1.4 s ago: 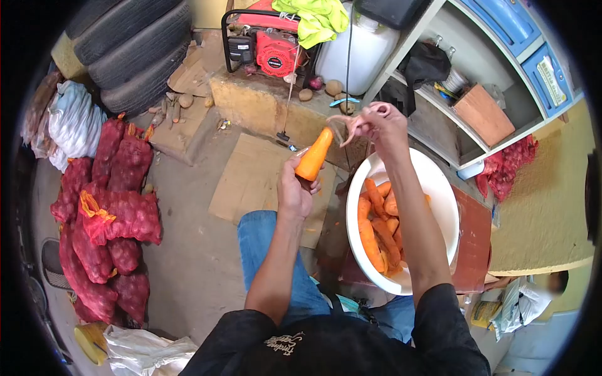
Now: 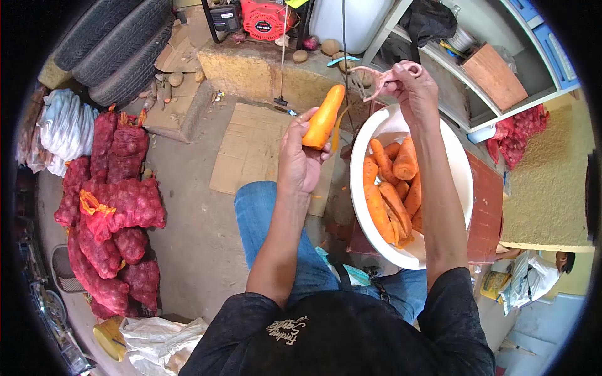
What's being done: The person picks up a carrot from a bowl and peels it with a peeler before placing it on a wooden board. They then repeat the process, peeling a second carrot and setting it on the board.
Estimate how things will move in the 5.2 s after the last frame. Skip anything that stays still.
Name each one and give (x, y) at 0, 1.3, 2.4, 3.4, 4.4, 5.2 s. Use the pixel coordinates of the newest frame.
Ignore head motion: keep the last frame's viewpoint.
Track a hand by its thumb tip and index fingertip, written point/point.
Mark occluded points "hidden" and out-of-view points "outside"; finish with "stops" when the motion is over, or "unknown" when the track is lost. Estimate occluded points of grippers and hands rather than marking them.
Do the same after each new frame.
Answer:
large orange carrot: (324, 118) (318, 116) (313, 114) (304, 115) (303, 111) (292, 116)
pink Y-shaped peeler: (378, 80) (346, 111) (372, 75) (344, 101) (319, 111) (331, 80)
left hand: (303, 122)/(316, 112) (294, 121)/(314, 118) (290, 119)/(307, 119) (285, 121)/(303, 119) (282, 122)/(305, 113) (273, 122)/(292, 120)
right hand: (393, 69)/(392, 68) (357, 89)/(359, 82) (382, 64)/(385, 61) (357, 81)/(360, 74) (325, 91)/(327, 81) (337, 66)/(340, 61)

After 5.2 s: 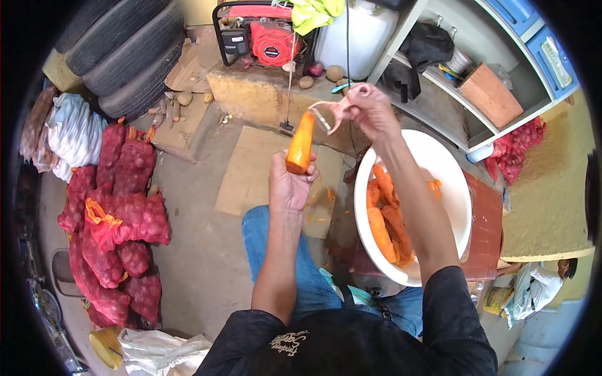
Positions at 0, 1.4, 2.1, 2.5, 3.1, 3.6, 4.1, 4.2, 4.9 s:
large orange carrot: (301, 143) (315, 142) (325, 144) (333, 143) (367, 153) (315, 138) (211, 130) (210, 130) (214, 179)
pink Y-shaped peeler: (337, 110) (338, 101) (359, 107) (437, 110) (458, 268) (470, 246) (370, 166) (356, 166) (310, 193)
white plastic bowl of carrots: (413, 207) (413, 207) (413, 207) (413, 207) (415, 209) (394, 191) (288, 147) (281, 149) (260, 185)
left hand: (283, 149)/(300, 147) (312, 153)/(309, 140) (318, 153)/(313, 140) (314, 151)/(323, 142) (353, 161)/(357, 146) (303, 151)/(303, 136) (203, 136)/(203, 129) (204, 135)/(203, 130) (211, 184)/(207, 178)
right hand: (342, 97)/(346, 92) (344, 83)/(350, 81) (367, 77)/(367, 78) (455, 84)/(451, 82) (465, 234)/(461, 225) (463, 205)/(459, 189) (346, 138)/(346, 137) (333, 142)/(335, 143) (296, 179)/(297, 177)

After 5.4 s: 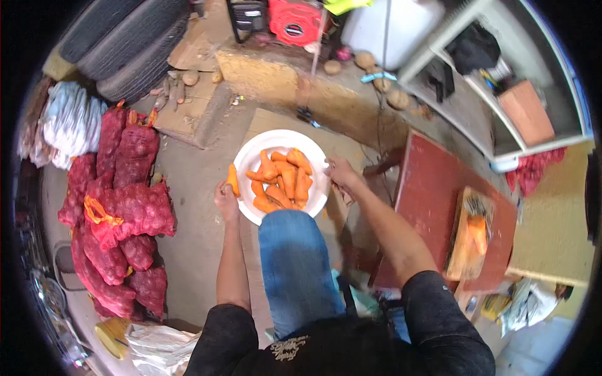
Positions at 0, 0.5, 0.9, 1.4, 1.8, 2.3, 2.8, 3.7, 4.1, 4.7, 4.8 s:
large orange carrot: (232, 180) (244, 215) (237, 270) (331, 181) (327, 182) (306, 187) (316, 180) (305, 146) (292, 144) stops
pink Y-shaped peeler: (340, 189) (349, 285) hidden hidden hidden (329, 275) (354, 274) (298, 247) (311, 233) (317, 242) (325, 243)
green and white woven sack: (362, 303) (362, 303) (366, 309) (362, 306) (345, 307) (339, 300) stops
left hand: (230, 185)/(226, 180) (236, 225)/(234, 215) (227, 286)/(221, 268) (319, 197)/(313, 177) (317, 191)/(305, 173) (291, 189)/(288, 178) (298, 179)/(301, 176) (290, 151)/(294, 145) (278, 150)/(285, 147) stops
right hand: (327, 170)/(325, 164) (349, 289)/(343, 276) (366, 310)/(361, 303) (348, 297)/(363, 299) (326, 297)/(338, 297) (325, 279)/(323, 265) (338, 256)/(335, 248) (291, 218)/(294, 217) (306, 209)/(308, 208) (309, 225)/(309, 226) (323, 226)/(323, 225)

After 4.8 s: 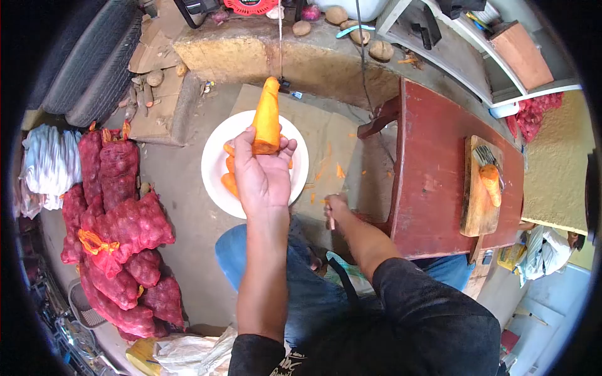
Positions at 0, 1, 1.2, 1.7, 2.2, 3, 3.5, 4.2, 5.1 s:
large orange carrot: (267, 117) (278, 116) (274, 117) (267, 120) (286, 115) (322, 142) (298, 144) (309, 142) (347, 146)
pink Y-shaped peeler: (330, 216) (338, 199) (341, 182) (353, 184) (323, 172) (384, 139) (380, 119) (383, 113) (396, 122)
left hand: (248, 130)/(264, 121) (260, 128)/(269, 121) (256, 129)/(265, 121) (252, 134)/(261, 127) (262, 124)/(275, 117) (293, 139)/(307, 133) (265, 144)/(285, 138) (280, 141)/(293, 136) (341, 165)/(330, 137)
right hand: (325, 199)/(324, 198) (340, 181)/(343, 178) (342, 168)/(342, 165) (351, 168)/(350, 166) (329, 148)/(326, 151) (422, 132)/(408, 122) (410, 107)/(399, 105) (409, 102)/(404, 100) (418, 111)/(411, 110)

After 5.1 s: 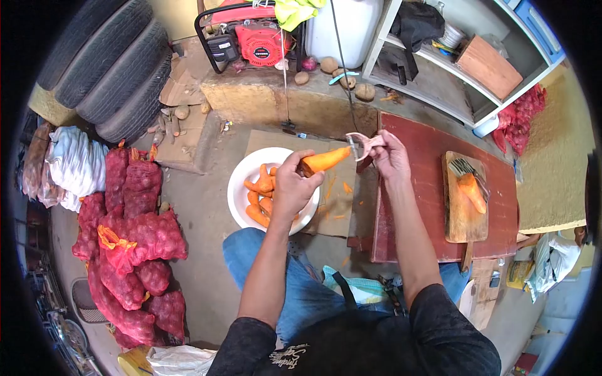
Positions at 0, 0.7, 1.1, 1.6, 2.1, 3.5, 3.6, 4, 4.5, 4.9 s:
large orange carrot: (325, 160) (329, 182) (329, 182) (323, 180) (321, 180) (322, 176) (321, 176) (327, 179) (319, 178) (330, 180)
pink Y-shaped peeler: (368, 144) (358, 160) (360, 150) (372, 132) (349, 146) (355, 141) (354, 142) (358, 143) (374, 150) (368, 159)
left hand: (322, 173)/(314, 154) (314, 157)/(331, 157) (323, 162)/(334, 162) (314, 159)/(324, 152) (313, 159)/(326, 156) (313, 150)/(332, 162) (313, 150)/(332, 162) (322, 154)/(336, 166) (313, 158)/(330, 166) (323, 159)/(339, 167)
right hand: (384, 132)/(379, 133) (377, 155)/(368, 152) (367, 133)/(361, 136) (382, 121)/(376, 122) (365, 129)/(360, 131) (368, 126)/(364, 128) (370, 125)/(364, 127) (372, 127)/(365, 127) (390, 133)/(386, 135) (385, 143)/(379, 144)

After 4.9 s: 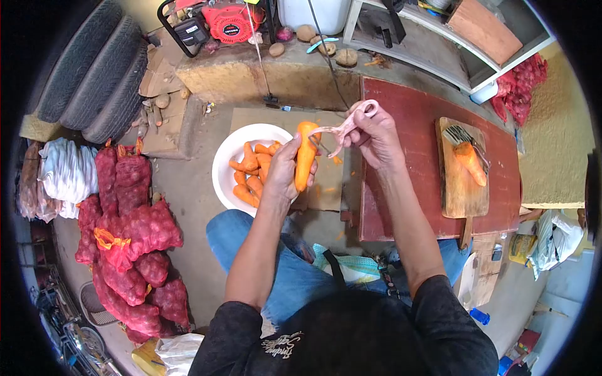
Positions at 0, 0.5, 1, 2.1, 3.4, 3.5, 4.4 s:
pink Y-shaped peeler: (342, 129) (352, 105) (333, 126) (342, 125) (363, 126) (354, 133) (344, 107)
left hand: (295, 133)/(314, 140) (293, 131)/(311, 139) (296, 134)/(313, 140) (299, 139)/(311, 148) (315, 159)/(307, 125) (315, 160)/(307, 125) (300, 145)/(297, 117)
right hand: (361, 110)/(355, 111) (361, 91)/(359, 93) (347, 102)/(347, 104) (355, 102)/(355, 106) (382, 111)/(378, 111) (375, 113)/(372, 114) (362, 86)/(360, 90)

